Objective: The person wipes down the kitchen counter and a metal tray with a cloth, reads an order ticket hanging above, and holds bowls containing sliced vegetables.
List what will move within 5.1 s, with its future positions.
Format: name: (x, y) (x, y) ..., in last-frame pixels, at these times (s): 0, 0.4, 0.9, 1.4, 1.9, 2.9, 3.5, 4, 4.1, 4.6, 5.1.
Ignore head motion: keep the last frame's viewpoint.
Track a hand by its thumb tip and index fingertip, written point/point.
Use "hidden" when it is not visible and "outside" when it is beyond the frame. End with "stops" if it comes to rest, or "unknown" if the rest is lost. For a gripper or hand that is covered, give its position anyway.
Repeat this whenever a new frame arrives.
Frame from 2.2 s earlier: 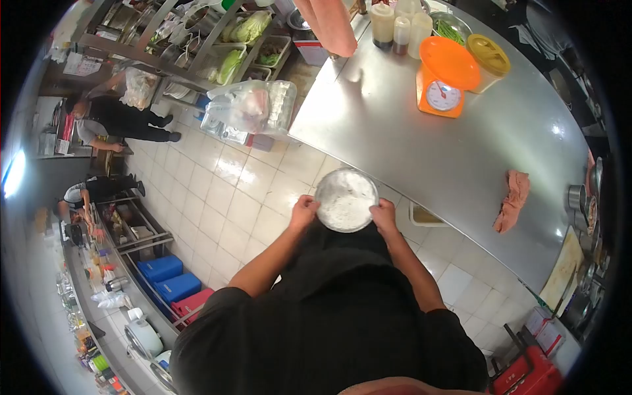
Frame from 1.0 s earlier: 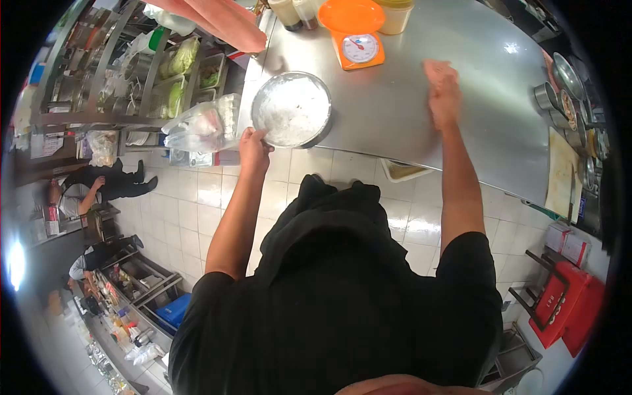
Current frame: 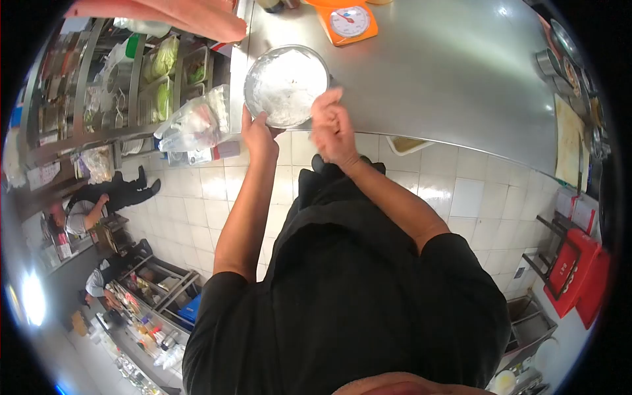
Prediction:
large steel pot of flour: (286, 87) (292, 77) (285, 81) (275, 87) (266, 91) (240, 113) (243, 109) (259, 98) stops
small pink wiping cloth: (327, 117) (361, 73) (333, 128) (324, 99) (325, 93) (313, 74) (474, 133) (303, 98) (303, 89) (304, 100) (295, 50)
left hand: (264, 113)/(251, 97) (263, 106)/(252, 100) (263, 113)/(250, 103) (256, 119)/(244, 103) (247, 123)/(235, 108) (225, 144)/(213, 133) (237, 142)/(226, 135) (227, 121)/(223, 114) (230, 122)/(226, 115) (234, 122)/(231, 112) (219, 99)/(219, 96)
right hand: (321, 128)/(321, 115) (363, 65)/(361, 66) (333, 125)/(331, 118) (324, 77)/(319, 77) (316, 86)/(314, 89) (296, 92)/(290, 79) (469, 134)/(470, 130) (303, 73)/(298, 74) (296, 68)/(288, 64) (297, 106)/(298, 98) (280, 42)/(272, 39)

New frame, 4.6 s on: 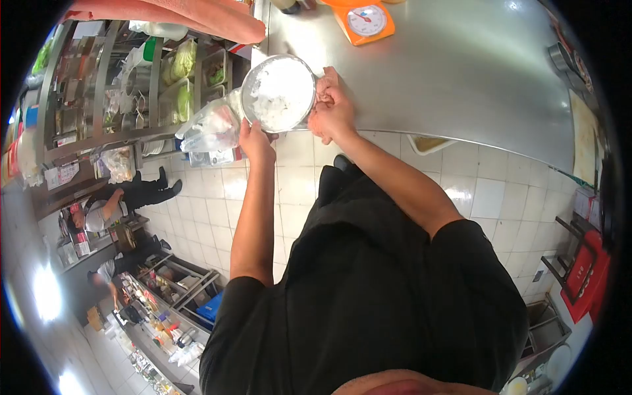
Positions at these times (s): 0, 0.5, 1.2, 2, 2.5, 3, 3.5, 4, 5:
large steel pot of flour: (278, 94) (280, 92) (281, 91) (269, 89) (272, 90) (261, 97) (265, 114) (247, 161) (242, 144)
small pink wiping cloth: (326, 99) (315, 49) (330, 121) (312, 118) (310, 120) (322, 105) (300, 156) (396, 67) (335, 82)
left hand: (257, 120)/(254, 111) (241, 98)/(241, 95) (249, 112)/(251, 111) (263, 122)/(257, 121) (268, 124)/(266, 121) (253, 134)/(251, 132) (242, 153)/(236, 153) (231, 195)/(226, 195) (223, 176)/(216, 176)
right hand: (320, 104)/(320, 96) (300, 41)/(292, 38) (327, 117)/(327, 111) (303, 113)/(309, 103) (300, 121)/(308, 111) (313, 106)/(312, 103) (288, 112)/(275, 122) (396, 81)/(403, 58) (352, 96)/(343, 81)

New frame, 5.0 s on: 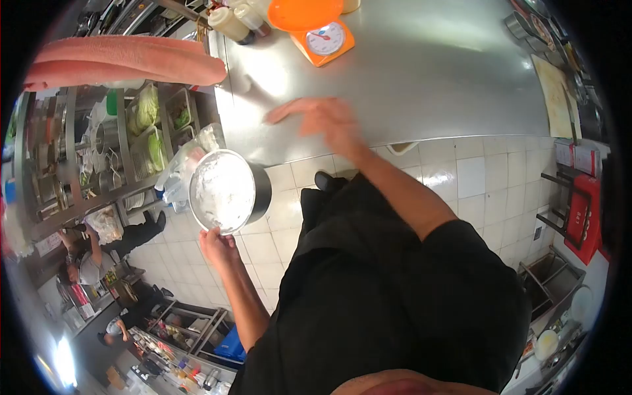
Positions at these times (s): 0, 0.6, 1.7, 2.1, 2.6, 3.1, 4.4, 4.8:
large steel pot of flour: (226, 192) (265, 116) (288, 102) stops
small pink wiping cloth: (306, 114) (335, 68) (346, 52) hidden hidden hidden (350, 68) (355, 85)
small steel bowl of white batter: hidden hidden hidden (240, 89) (249, 84) (197, 120) (233, 74) hidden
left hand: (216, 228)/(209, 229) (251, 150)/(244, 152) (218, 134)/(219, 134) (243, 102)/(242, 104) (250, 94)/(249, 97) (199, 134)/(197, 137) (220, 89)/(216, 88) unknown
right hand: (325, 124)/(314, 111) (346, 81)/(339, 69) (301, 74)/(301, 63) (309, 80)/(310, 68) (309, 78)/(309, 67) (307, 78)/(307, 65) (343, 101)/(342, 86) unknown

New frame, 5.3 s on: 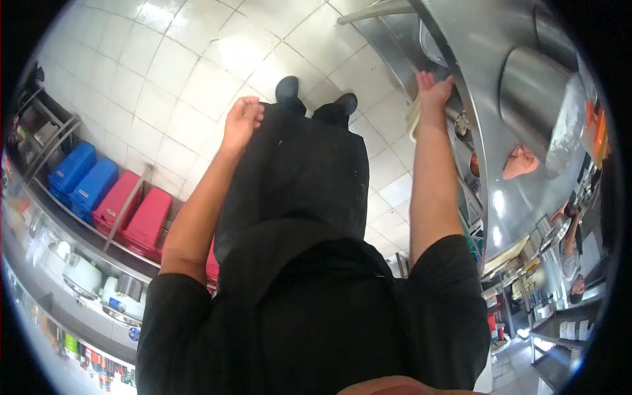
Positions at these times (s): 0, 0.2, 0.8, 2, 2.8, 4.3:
steel pot of pale vegetable strips: hidden hidden hidden (446, 71) (446, 71) (463, 252)
steel pot of dark food pieces: hidden hidden hidden (453, 43) hidden (534, 195)
left hand: (256, 102)/(259, 100) (267, 118)/(269, 115) (295, 101)/(296, 98) (333, 75)/(331, 73) (386, 44)/(379, 41) (433, 225)/(436, 229)
right hand: (446, 77)/(433, 73) (442, 58)/(434, 58) (450, 70)/(453, 71) (405, 58)/(407, 53) (471, 74)/(475, 72) (519, 214)/(511, 210)

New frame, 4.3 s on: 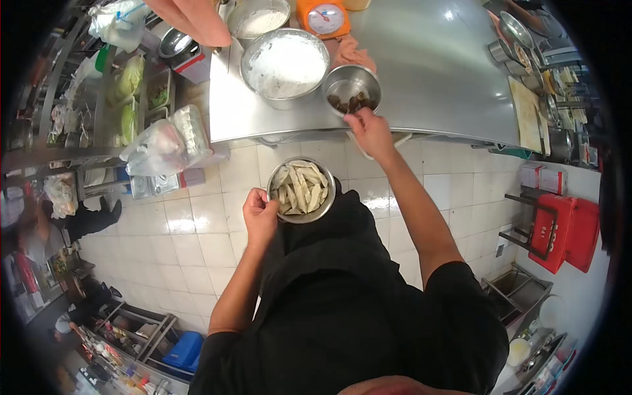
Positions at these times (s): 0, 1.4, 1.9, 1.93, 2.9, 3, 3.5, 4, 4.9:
small pink wiping cloth: (352, 53) (413, 66) (491, 99) (491, 99) (491, 99) (491, 99) (491, 99) (491, 99) (449, 87)
steel pot of pale vegetable strips: (300, 190) (362, 70) stops
steel pot of pale vegetable chunks: hidden hidden hidden hidden (334, 149) (330, 165) (380, 52) (374, 60) (373, 43)
left hand: (276, 201)/(267, 201) (349, 76)/(342, 77) (328, 111)/(324, 107) (322, 119)/(318, 115) (263, 240)/(266, 239) (263, 237)/(265, 236) (259, 227)/(262, 226) (264, 230)/(267, 230) (290, 186)/(291, 188)
right hand: (350, 116)/(359, 119) (438, 71)/(436, 66) (426, 126)/(429, 119) (406, 137)/(409, 128) (335, 166)/(341, 164) (336, 184)/(339, 179) (380, 84)/(393, 81) (369, 84)/(388, 77) (440, 91)/(441, 81)

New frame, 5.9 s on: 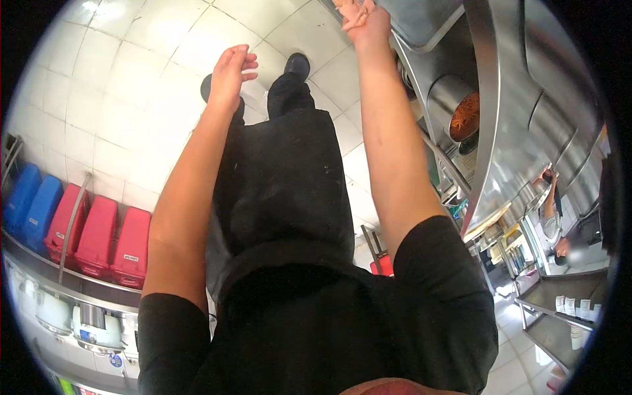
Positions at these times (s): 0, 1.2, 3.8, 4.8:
small pink wiping cloth: (354, 12) (370, 109) (338, 231) (455, 298)
rectangular metal tray: (420, 18) (250, 54) (67, 248) (495, 290)
left hand: (243, 47)/(250, 48) (123, 61)/(126, 51) (54, 262)/(42, 245) (478, 290)/(489, 274)
right hand: outside (367, 100)/(363, 94) (343, 238)/(346, 243) (461, 317)/(468, 310)

